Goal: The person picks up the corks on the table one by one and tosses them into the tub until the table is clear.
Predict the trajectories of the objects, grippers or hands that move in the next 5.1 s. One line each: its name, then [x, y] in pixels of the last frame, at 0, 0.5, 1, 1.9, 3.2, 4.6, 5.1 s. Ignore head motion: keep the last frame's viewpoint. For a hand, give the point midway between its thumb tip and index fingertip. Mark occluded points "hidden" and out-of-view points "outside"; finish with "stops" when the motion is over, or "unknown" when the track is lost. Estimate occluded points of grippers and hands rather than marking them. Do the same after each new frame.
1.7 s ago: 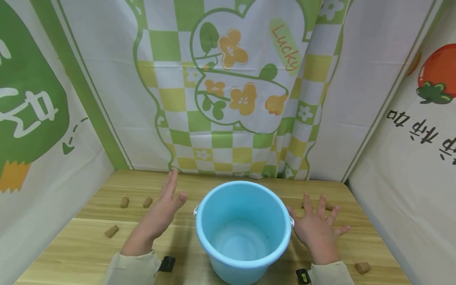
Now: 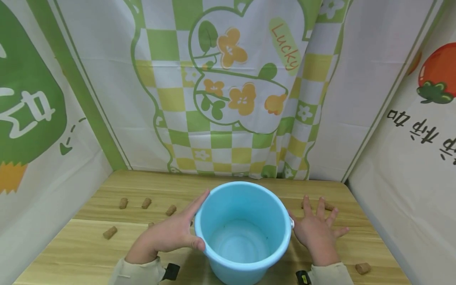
right hand: [289, 201] [288, 201] [290, 198] [326, 189] [362, 231] [354, 257] [350, 259]

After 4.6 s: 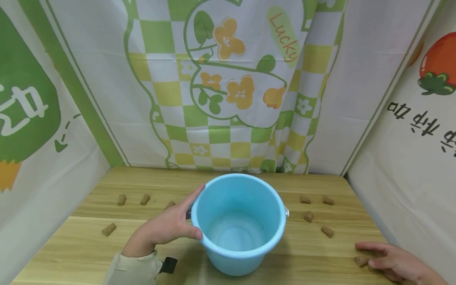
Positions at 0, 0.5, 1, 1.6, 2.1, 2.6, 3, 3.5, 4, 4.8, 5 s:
brown cork: [361, 260] [360, 258] [358, 254] [357, 250] [357, 249] [359, 241] [364, 228] [361, 205] [344, 186] [302, 171] [295, 172]
right hand: [353, 251] [349, 253] [347, 250] [346, 247] [346, 247] [351, 235] [357, 221] [354, 200] [338, 182] [294, 171] [286, 171]

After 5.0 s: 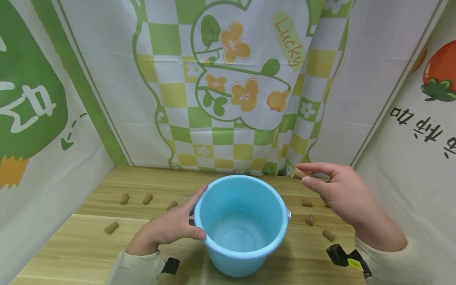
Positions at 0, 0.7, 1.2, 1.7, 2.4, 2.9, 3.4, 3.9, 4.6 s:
brown cork: [299, 174] [282, 176] [273, 179] [263, 186] [222, 232] stops
right hand: [290, 173] [275, 175] [266, 178] [257, 184] [260, 183] [288, 173] [307, 180] [324, 194] [330, 221]

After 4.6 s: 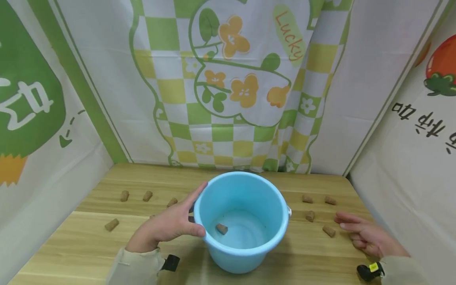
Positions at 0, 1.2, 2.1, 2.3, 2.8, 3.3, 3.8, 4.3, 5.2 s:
brown cork: [329, 231] [328, 230] [328, 228] [329, 226] [332, 223] [335, 210] [331, 186] [316, 170] [286, 171]
right hand: [330, 218] [317, 225] [315, 224] [316, 222] [319, 215] [327, 205] [324, 181] [308, 168] [276, 171]

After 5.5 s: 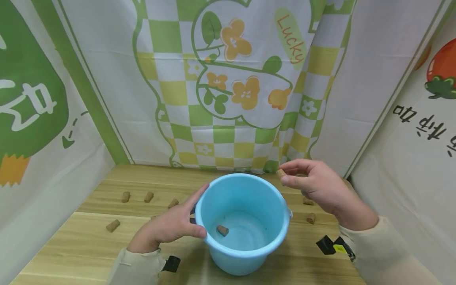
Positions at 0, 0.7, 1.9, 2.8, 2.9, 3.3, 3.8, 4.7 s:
brown cork: [281, 174] [231, 237] stops
right hand: [273, 174] [263, 172] [298, 172] [318, 193] [317, 197] [317, 206] [307, 210] [303, 209]

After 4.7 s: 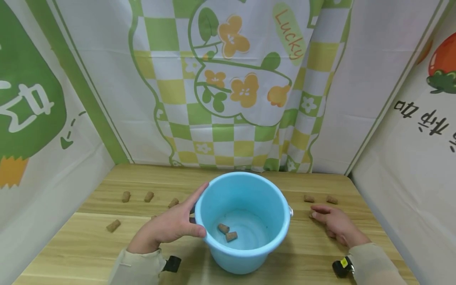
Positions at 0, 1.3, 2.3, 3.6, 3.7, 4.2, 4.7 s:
brown cork: [312, 215] [318, 211] [317, 177] [277, 177] [274, 180] [264, 191] [232, 220]
right hand: [303, 207] [310, 204] [313, 176] [268, 176] [266, 178] [257, 186] [259, 187]

